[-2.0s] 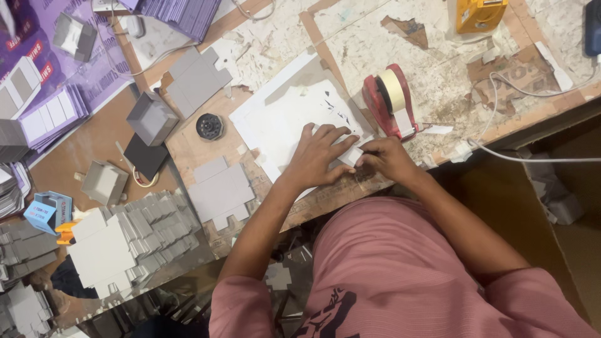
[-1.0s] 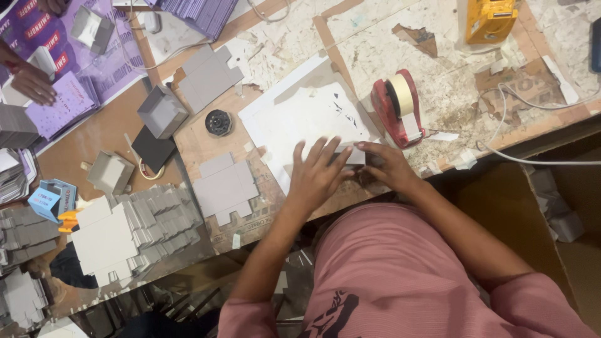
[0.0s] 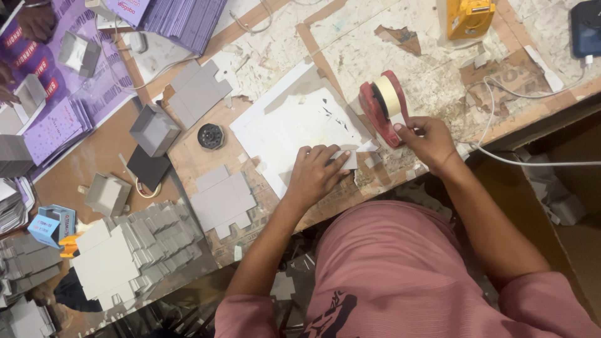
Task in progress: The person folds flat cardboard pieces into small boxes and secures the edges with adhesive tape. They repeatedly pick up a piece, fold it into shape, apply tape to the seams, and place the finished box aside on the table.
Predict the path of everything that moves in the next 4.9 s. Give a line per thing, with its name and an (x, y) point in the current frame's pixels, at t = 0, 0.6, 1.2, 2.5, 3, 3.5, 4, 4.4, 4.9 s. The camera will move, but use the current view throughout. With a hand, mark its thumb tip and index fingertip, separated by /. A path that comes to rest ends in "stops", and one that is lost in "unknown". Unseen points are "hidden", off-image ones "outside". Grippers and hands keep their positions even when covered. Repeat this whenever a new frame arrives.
grey cardboard box: (342, 161) (341, 161) (338, 163) (338, 180) (330, 176) (326, 169) stops
strip of masking tape: (398, 122) (376, 141) (353, 161) hidden hidden hidden hidden hidden hidden
left hand: (348, 174)/(348, 152) (347, 173)/(348, 151) (347, 176)/(347, 155) (348, 177)/(347, 152) (336, 189)/(330, 161) (333, 182)/(326, 154) stops
right hand: (397, 126)/(394, 130) (424, 149)/(426, 151) (353, 160)/(362, 140) (354, 191)/(353, 184) (344, 176)/(344, 172) (340, 167)/(337, 162) (339, 165)/(336, 161) (340, 166)/(337, 162) (348, 165)/(342, 156)

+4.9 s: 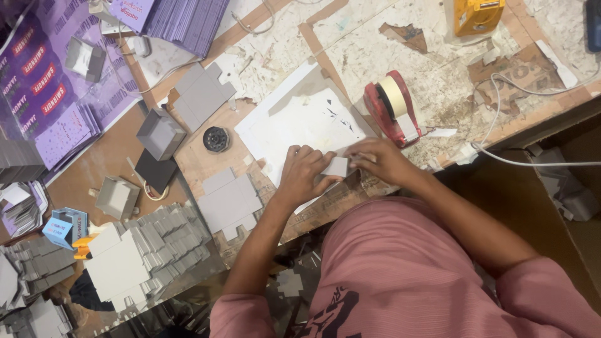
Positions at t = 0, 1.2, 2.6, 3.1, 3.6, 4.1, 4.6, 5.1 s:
grey cardboard box: (334, 166) (332, 164) (332, 167) (332, 169) (340, 174) (348, 169) (354, 169) (354, 169)
strip of masking tape: (407, 127) hidden (340, 164) (339, 168) hidden hidden hidden hidden
left hand: (341, 181)/(332, 154) (338, 177)/(329, 150) (338, 181)/(331, 154) (339, 182)/(331, 154) (320, 150)/(324, 137) (314, 150)/(327, 149) (314, 152)/(322, 148) (311, 149)/(317, 148)
right hand: (353, 165)/(347, 155) (426, 146)/(430, 151) (336, 176)/(350, 171) (347, 164)/(344, 163) (351, 144)/(344, 153) (402, 142)/(365, 141) (394, 181)/(369, 154) (392, 171)/(374, 165)

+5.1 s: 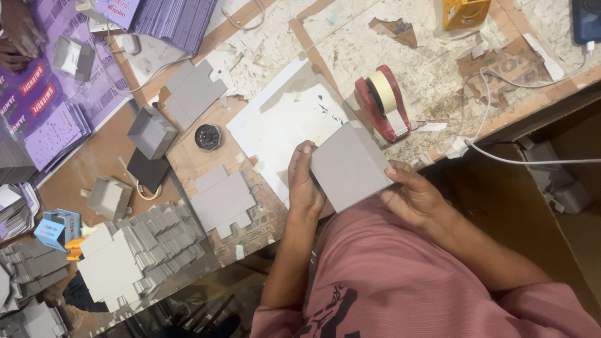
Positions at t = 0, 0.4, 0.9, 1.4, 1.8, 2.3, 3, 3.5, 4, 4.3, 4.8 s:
grey cardboard box: (351, 166) (352, 160) (389, 175) (434, 185) (427, 188) hidden hidden hidden hidden hidden hidden
grey cardboard box blank: (224, 202) (224, 202) (224, 202) (224, 202) (224, 202) (224, 202) (216, 205) (221, 202) (305, 175) (292, 173) (296, 169)
left hand: (307, 147)/(313, 145) (306, 146)/(312, 143) (348, 166)/(345, 156) (403, 173)/(404, 157) (396, 181)/(384, 158) (324, 175)/(324, 161) (251, 216)/(230, 177) (266, 215)/(237, 164) (322, 207)/(282, 152) (288, 187)/(280, 169) (284, 188)/(275, 167)
right hand: (389, 168)/(371, 162) (408, 147)/(375, 144) (410, 170)/(390, 167) (459, 187)/(437, 183) (444, 184)/(421, 181) (594, 221)/(583, 221) (538, 207)/(547, 220) (480, 216)/(495, 230) (321, 171)/(337, 137) (320, 171)/(337, 143) (328, 155)/(328, 137)

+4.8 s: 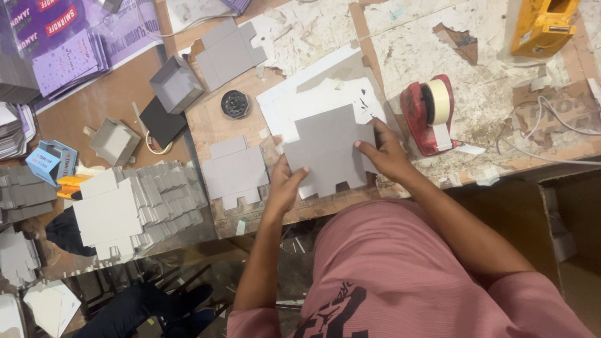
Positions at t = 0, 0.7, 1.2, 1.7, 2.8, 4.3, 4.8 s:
grey cardboard box blank: (331, 150) (335, 127) (352, 132) (371, 126) (382, 124) (375, 142) (375, 143)
strip of masking tape: hidden hidden hidden (447, 131) (445, 129) (373, 131) (371, 132)
left hand: (306, 168)/(300, 145) (313, 134)/(311, 117) (338, 143)/(328, 127) (363, 144)/(369, 119) (365, 143)/(368, 120) (364, 145)/(368, 123) (367, 152)/(369, 117)
right hand: (357, 144)/(360, 126) (357, 126)/(354, 108) (370, 138)/(368, 127) (375, 138)/(371, 113) (453, 132)/(459, 126) (368, 127)/(383, 110) (374, 127)/(374, 123)

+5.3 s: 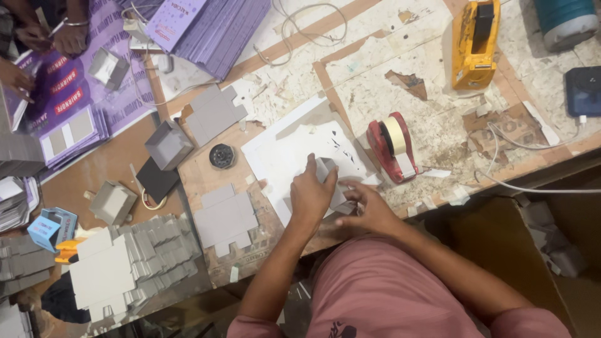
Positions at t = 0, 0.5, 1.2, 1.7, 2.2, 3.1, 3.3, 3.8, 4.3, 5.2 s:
grey cardboard box blank: (332, 188) (342, 187) stops
strip of masking tape: hidden hidden hidden hidden (402, 159) (411, 175) (397, 177) (361, 182) (364, 177) (360, 183)
left hand: (338, 168)/(310, 151) (345, 200)/(349, 168) (346, 202)/(351, 175) (350, 201)/(357, 175) (351, 199)/(353, 175) stops
right hand: (340, 220)/(340, 185) (355, 196)/(352, 194) (353, 187)/(350, 185) (352, 187)/(345, 182) (356, 190)/(358, 175) (418, 180)/(421, 186) (416, 194)/(418, 197) (356, 186)/(359, 166) (354, 186)/(350, 176) (358, 185)/(361, 161)

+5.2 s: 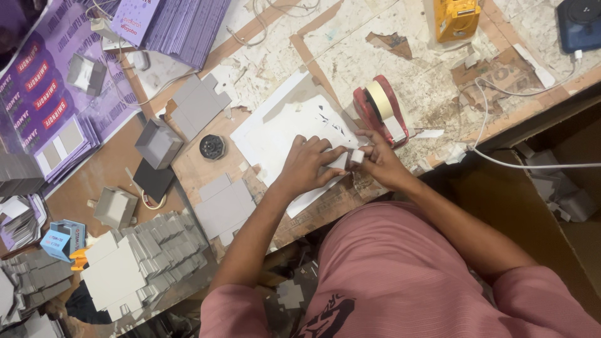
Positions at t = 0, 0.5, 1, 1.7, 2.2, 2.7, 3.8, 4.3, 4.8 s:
grey cardboard box blank: (336, 162) (335, 163) (334, 161) (324, 168) (322, 161) (312, 160) (326, 156) stops
strip of masking tape: (357, 157) (348, 158) (341, 160) hidden hidden hidden hidden hidden hidden
left hand: (345, 175)/(344, 150) (344, 175)/(343, 150) (346, 175)/(338, 132) (340, 193)/(335, 164) (340, 194)/(337, 183) (338, 190)/(329, 177) (332, 167)/(331, 146) stops
right hand: (355, 159)/(356, 133) (346, 162)/(352, 143) (343, 161)/(342, 166) (344, 170)/(337, 163) (352, 158)/(353, 139) (339, 170)/(330, 155) (339, 162)/(342, 154) (388, 128)/(388, 133) (398, 124)/(397, 127)

